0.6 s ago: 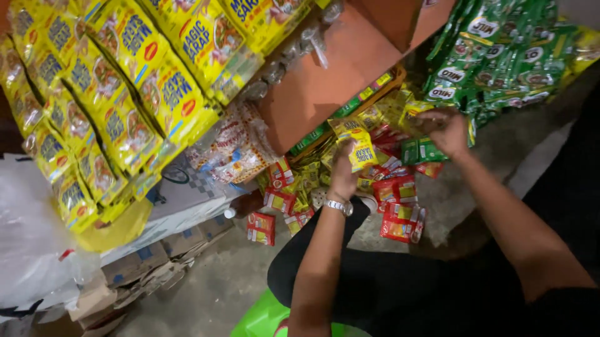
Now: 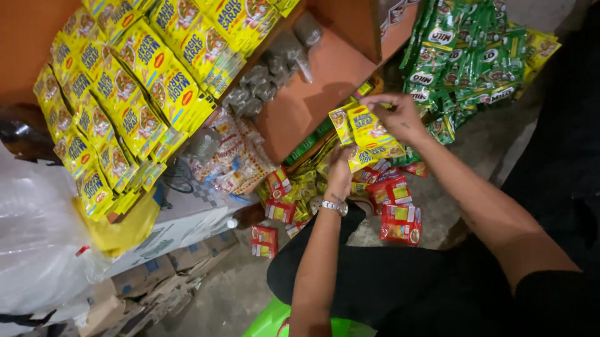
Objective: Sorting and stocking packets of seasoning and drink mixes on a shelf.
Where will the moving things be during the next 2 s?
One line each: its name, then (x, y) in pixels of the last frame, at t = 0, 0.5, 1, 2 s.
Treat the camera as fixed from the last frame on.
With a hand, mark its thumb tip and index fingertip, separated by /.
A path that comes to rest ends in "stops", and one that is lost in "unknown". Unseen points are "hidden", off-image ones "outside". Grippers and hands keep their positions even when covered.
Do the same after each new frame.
yellow Magic Sarap sachet bunch: (373, 153) (370, 153) (345, 154) (361, 161)
yellow Magic Sarap sachet strip: (361, 124) (354, 122) (363, 110) (356, 125)
left hand: (351, 146)/(353, 138) (343, 145)/(350, 139) (330, 147)/(339, 147) (339, 141)/(355, 136)
right hand: (371, 103)/(364, 100) (359, 105)/(355, 102) (368, 88)/(363, 85) (362, 107)/(356, 104)

